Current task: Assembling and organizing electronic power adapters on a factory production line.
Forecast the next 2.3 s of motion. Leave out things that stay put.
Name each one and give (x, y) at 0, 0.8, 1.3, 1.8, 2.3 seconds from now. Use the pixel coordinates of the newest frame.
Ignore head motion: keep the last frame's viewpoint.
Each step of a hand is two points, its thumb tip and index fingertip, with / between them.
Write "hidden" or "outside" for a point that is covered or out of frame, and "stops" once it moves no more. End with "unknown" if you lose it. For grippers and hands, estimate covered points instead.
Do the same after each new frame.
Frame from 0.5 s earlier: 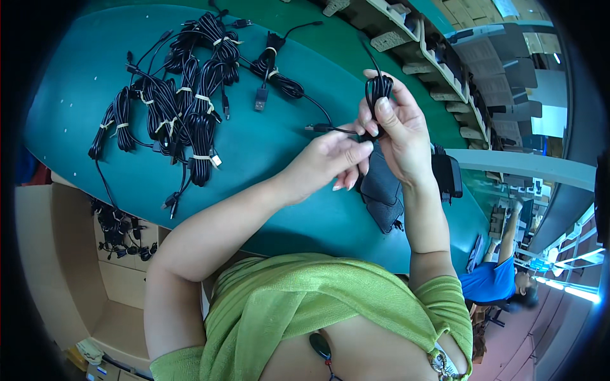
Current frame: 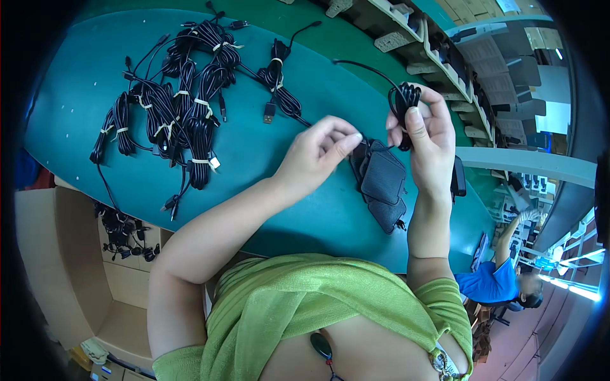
coiled black USB cable: (405, 108) (343, 149) (346, 155) (462, 53) hidden
left hand: (354, 141)/(354, 126) (341, 130)/(357, 145) (347, 147)/(339, 144) (320, 125)/(320, 120) (326, 132)/(327, 125)
right hand: (417, 108)/(402, 87) (359, 129)/(365, 98) (350, 166)/(350, 148) (472, 59)/(465, 61) (448, 42)/(450, 50)

